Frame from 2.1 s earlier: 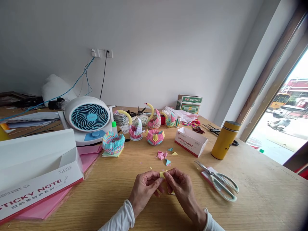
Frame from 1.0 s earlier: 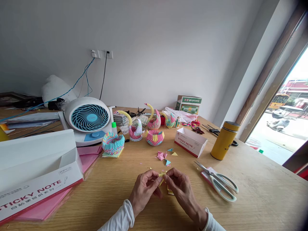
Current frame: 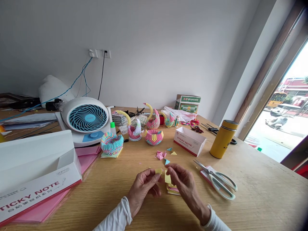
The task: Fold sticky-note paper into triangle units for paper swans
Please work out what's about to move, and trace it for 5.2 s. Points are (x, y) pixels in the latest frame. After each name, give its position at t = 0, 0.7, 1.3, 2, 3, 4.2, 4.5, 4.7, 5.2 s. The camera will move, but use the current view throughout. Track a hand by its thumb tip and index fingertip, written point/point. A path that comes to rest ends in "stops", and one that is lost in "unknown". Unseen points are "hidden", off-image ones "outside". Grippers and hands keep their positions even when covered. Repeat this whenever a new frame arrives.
white-handled scissors: (217, 179) (214, 178) (190, 196) (174, 195) (171, 194) (220, 181) stops
left hand: (162, 175)/(160, 179) (155, 172)/(155, 174) (157, 173)/(153, 176) (159, 174)/(154, 178) (159, 174)/(153, 179) (156, 169)/(160, 173) (159, 172)/(164, 173) (157, 171)/(160, 168) (156, 173)/(154, 171)
right hand: (169, 168)/(166, 170) (220, 182)/(214, 177) (185, 203)/(177, 186) (165, 194)/(165, 199) (163, 192)/(172, 203) (183, 172)/(181, 171) (159, 174)/(163, 182) (159, 176)/(164, 183) (161, 174)/(160, 168)

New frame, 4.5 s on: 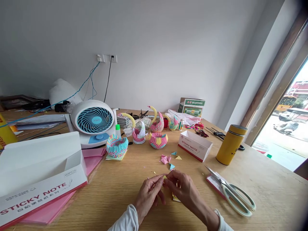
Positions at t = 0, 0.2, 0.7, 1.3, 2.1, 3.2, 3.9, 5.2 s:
left hand: (165, 177)/(170, 178) (163, 176)/(165, 173) (162, 178)/(159, 176) (169, 181)/(167, 184) (169, 180)/(170, 185) (167, 179)/(169, 184) (165, 177)/(162, 180) (167, 180)/(166, 184)
right hand: (165, 180)/(168, 187) (165, 181)/(171, 189) (167, 180)/(166, 173) (166, 177)/(168, 181) (166, 182)/(167, 185) (169, 178)/(169, 177) (167, 179)/(169, 180) (168, 180)/(168, 183)

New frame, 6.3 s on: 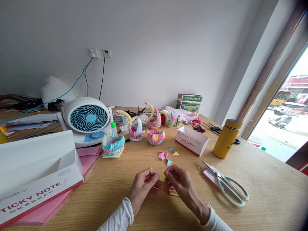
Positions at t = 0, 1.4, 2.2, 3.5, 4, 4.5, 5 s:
left hand: (163, 174)/(161, 178) (162, 175)/(159, 175) (164, 176)/(161, 177) (160, 177)/(162, 178) (165, 180)/(164, 176) (163, 175)/(166, 176) (165, 180)/(167, 178)
right hand: (164, 172)/(165, 177) (164, 173)/(163, 184) (162, 174)/(163, 184) (166, 177)/(161, 179) (166, 177)/(160, 179) (167, 179)/(163, 180) (168, 179)/(162, 180)

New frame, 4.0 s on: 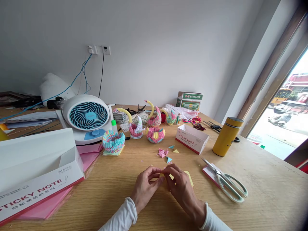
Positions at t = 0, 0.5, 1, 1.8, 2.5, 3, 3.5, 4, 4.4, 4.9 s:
left hand: (165, 177)/(164, 173) (164, 172)/(167, 174) (166, 177)/(167, 175) (162, 173)/(160, 175) (162, 171)/(160, 175) (164, 175)/(163, 178) stops

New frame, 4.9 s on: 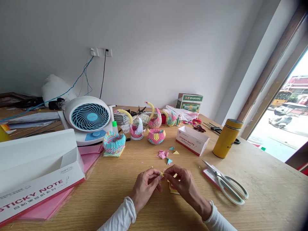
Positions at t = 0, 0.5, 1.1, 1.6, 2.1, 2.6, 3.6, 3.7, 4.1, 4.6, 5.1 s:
small folded yellow paper triangle: (162, 174) (162, 177) (164, 180) (172, 149) stops
yellow sticky-note sheet: (173, 179) (173, 179) (173, 179) (173, 179) (178, 177) (178, 178) (173, 176) (171, 180) (168, 179) (167, 175) (166, 175)
left hand: (164, 176)/(163, 179) (165, 178)/(162, 182) (165, 178)/(163, 185) (157, 170)/(159, 174) (159, 175)/(161, 177) (158, 177)/(162, 178) (163, 176)/(163, 171) (164, 177)/(164, 172) (160, 175)/(159, 181) (159, 172)/(159, 180) (161, 174)/(159, 182)
right hand: (163, 174)/(163, 178) (163, 175)/(164, 182) (166, 181)/(167, 188) (178, 161)/(176, 166) (176, 187)/(175, 173) (176, 186)/(176, 177) (174, 168)/(171, 170) (171, 172)/(168, 171) (168, 175)/(166, 168) (169, 173)/(169, 176) (169, 172)/(169, 175)

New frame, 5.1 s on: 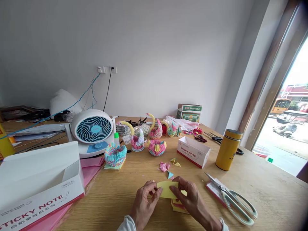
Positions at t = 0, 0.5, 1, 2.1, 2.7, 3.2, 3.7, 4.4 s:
left hand: (163, 188)/(160, 198) (167, 192)/(168, 197) (164, 188)/(168, 185) (162, 190)/(164, 186) (167, 189)/(168, 189) (167, 189)/(168, 189) (166, 189)/(167, 190) (166, 190)/(167, 192)
right hand: (170, 186)/(171, 190) (170, 186)/(171, 192) (174, 185)/(172, 188) (173, 184)/(172, 188) (171, 187)/(168, 191) (174, 186)/(175, 183) (172, 185)/(177, 188) (173, 185)/(176, 181)

